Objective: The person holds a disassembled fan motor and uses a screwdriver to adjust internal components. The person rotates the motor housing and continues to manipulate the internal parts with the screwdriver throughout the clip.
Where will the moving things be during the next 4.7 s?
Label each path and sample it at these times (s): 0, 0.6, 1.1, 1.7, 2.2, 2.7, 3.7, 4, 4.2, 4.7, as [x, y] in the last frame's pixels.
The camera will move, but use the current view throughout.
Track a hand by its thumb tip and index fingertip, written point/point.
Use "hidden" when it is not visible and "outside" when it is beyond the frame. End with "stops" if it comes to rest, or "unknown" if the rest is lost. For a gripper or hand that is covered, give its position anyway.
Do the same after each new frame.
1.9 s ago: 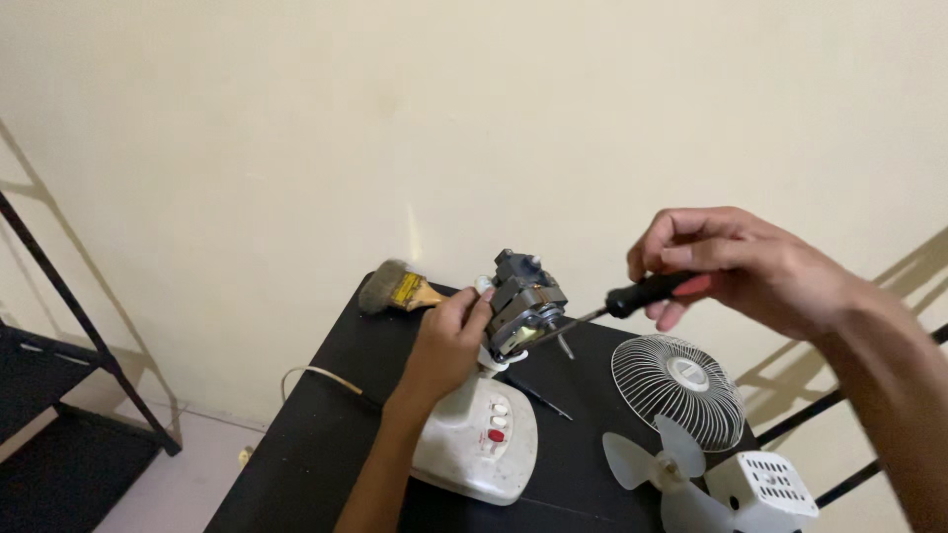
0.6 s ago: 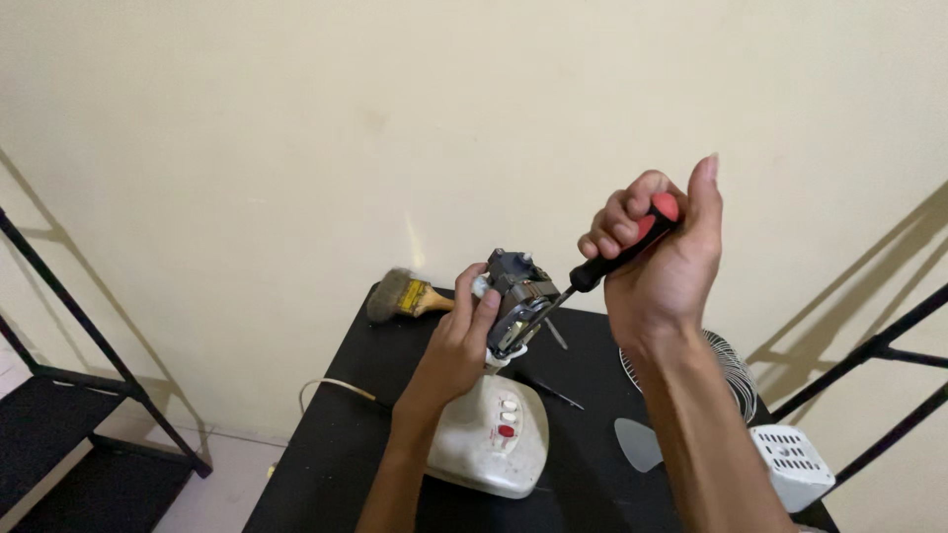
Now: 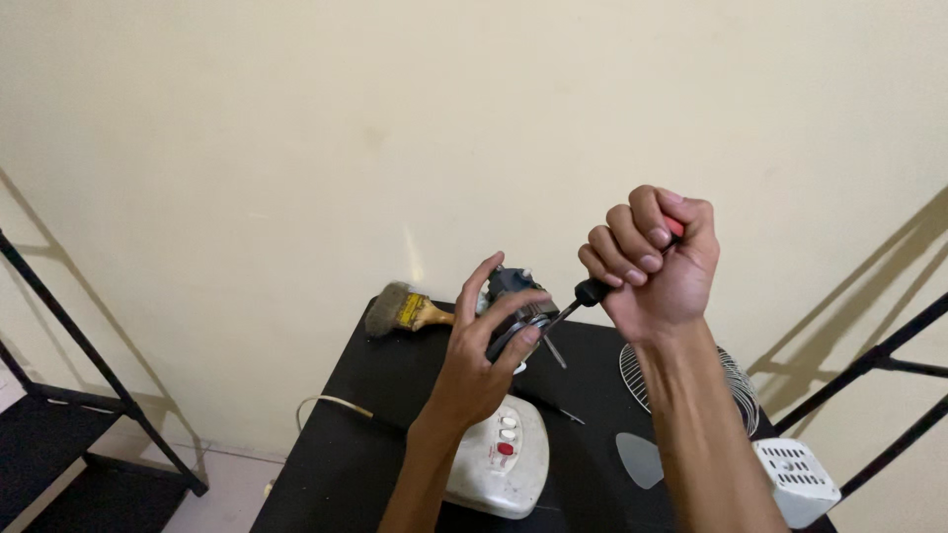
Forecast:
right hand: [668, 189]/[670, 244] [721, 188]/[656, 222] [682, 185]/[678, 257] [700, 187]/[644, 222] [676, 185]/[678, 253] [687, 187]/[651, 223] [689, 182]/[684, 249] [711, 183]/[664, 230] [711, 185]/[660, 242] [685, 185]/[681, 258]

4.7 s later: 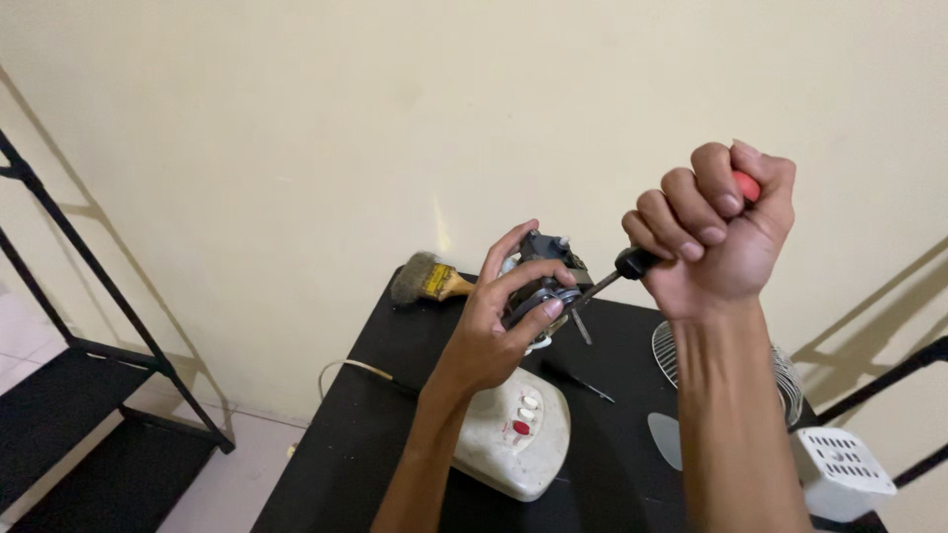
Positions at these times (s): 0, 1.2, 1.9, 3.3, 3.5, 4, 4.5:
white fan stand with exposed motor: [515, 375] [520, 367] [509, 361] stops
left hand: [559, 306]/[569, 282] [555, 302]/[569, 281] [513, 274]/[529, 223] [506, 259]/[521, 245] [511, 258]/[521, 244] [509, 260]/[515, 241] [510, 263]/[518, 250]
right hand: [745, 140]/[734, 224] [767, 142]/[728, 200] [748, 140]/[722, 205] [760, 146]/[738, 229] [763, 149]/[739, 230] [772, 156]/[746, 234] [773, 158]/[745, 238]

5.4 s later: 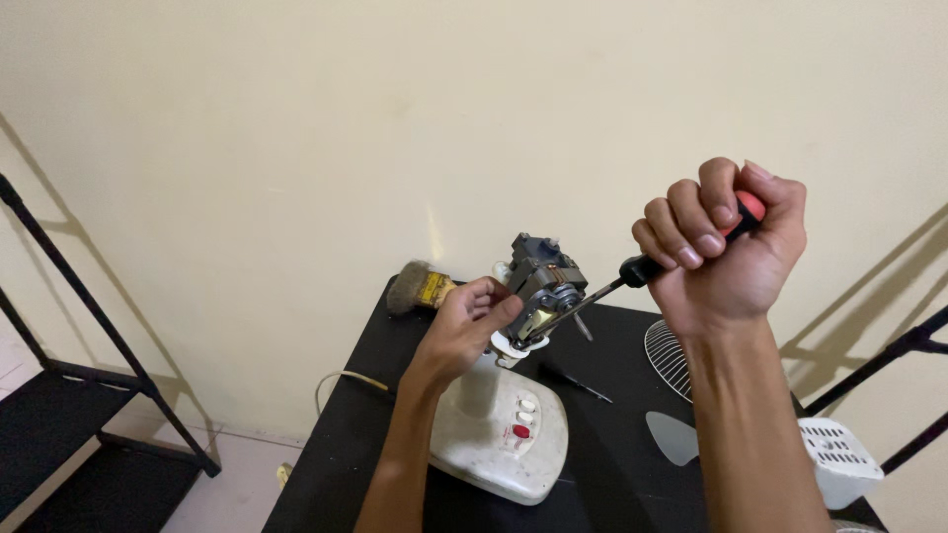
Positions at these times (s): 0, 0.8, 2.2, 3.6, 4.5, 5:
left hand: [523, 300]/[522, 298] [522, 302]/[519, 297] [505, 267]/[518, 268] [529, 300]/[521, 259] stops
right hand: [760, 160]/[735, 236] [770, 164]/[742, 238] [771, 162]/[743, 239] [735, 138]/[740, 213] [732, 144]/[742, 211] [754, 145]/[707, 187]

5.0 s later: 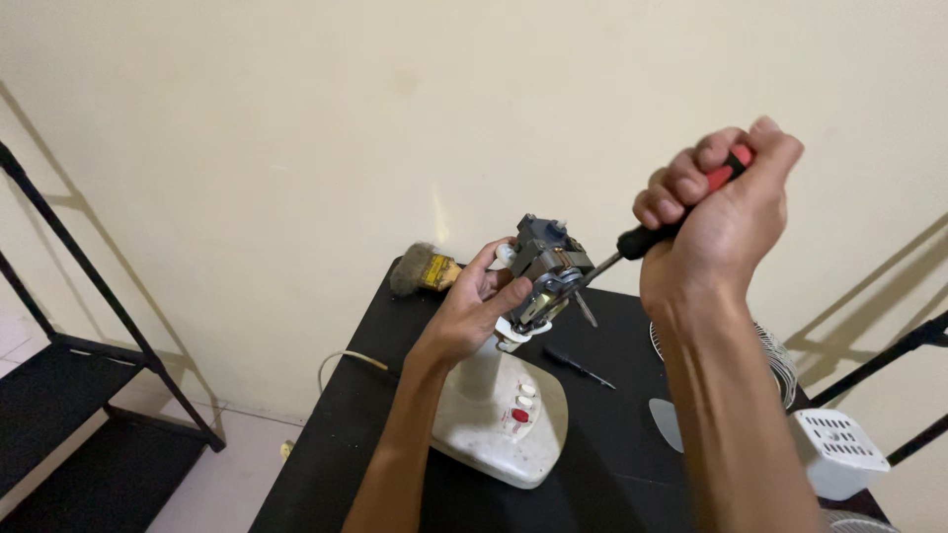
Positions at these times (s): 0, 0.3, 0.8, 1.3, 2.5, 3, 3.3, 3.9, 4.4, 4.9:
right hand: [769, 125]/[717, 169] [744, 113]/[727, 182] [759, 123]/[731, 175] [742, 118]/[738, 197] [750, 118]/[740, 190] [754, 134]/[716, 186] [748, 111]/[735, 197] [791, 123]/[712, 182] [755, 117]/[737, 199] [758, 122]/[707, 166]

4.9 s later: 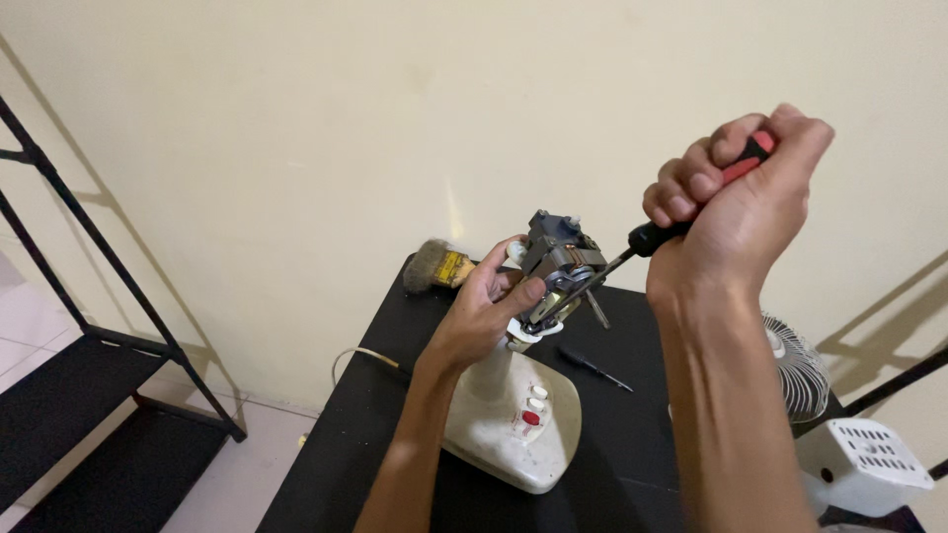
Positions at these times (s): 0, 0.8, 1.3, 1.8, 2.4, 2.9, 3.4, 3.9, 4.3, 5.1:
red and black screwdriver: [646, 238] [653, 247] [654, 246] [661, 249] [650, 249] [656, 250] [737, 232] [732, 324] [673, 326] [541, 423]
left hand: [543, 284]/[533, 240] [540, 288]/[532, 239] [541, 285]/[535, 243] [541, 287]/[534, 238] [495, 249]/[528, 265] [501, 248]/[538, 265] [519, 338]/[521, 300] [544, 345]/[520, 317] [572, 340]/[522, 332] [482, 333]/[497, 327]
right hand: [795, 114]/[736, 164] [790, 126]/[753, 180] [781, 108]/[760, 186] [831, 112]/[753, 173] [784, 116]/[740, 187] [791, 126]/[738, 171] [903, 151]/[869, 165] [798, 230]/[774, 262] [754, 311]/[731, 346] [537, 478]/[521, 455]

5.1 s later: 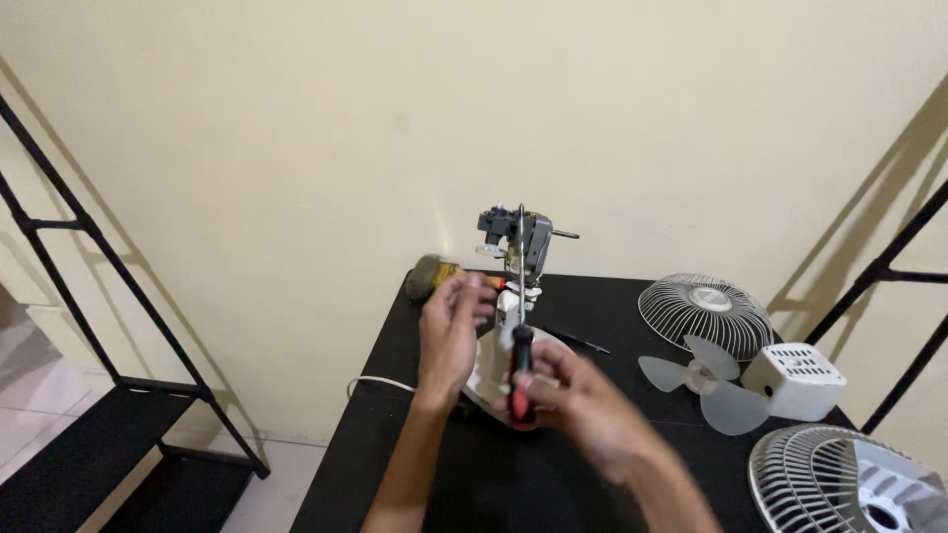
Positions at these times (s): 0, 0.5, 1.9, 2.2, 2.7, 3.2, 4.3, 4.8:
red and black screwdriver: [521, 338] [490, 368] [489, 357] [487, 357] [486, 353] [489, 355] [486, 350] [487, 347]
left hand: [473, 283]/[484, 284] [496, 313]/[490, 299] [501, 315]/[488, 303] [499, 312]/[489, 303] stops
right hand: [522, 372]/[510, 365] [478, 399]/[482, 391] [471, 383]/[475, 386] [480, 397]/[471, 383] [470, 395]/[480, 391] [469, 393]/[490, 386] [474, 389]/[468, 377] [466, 384]/[486, 379]

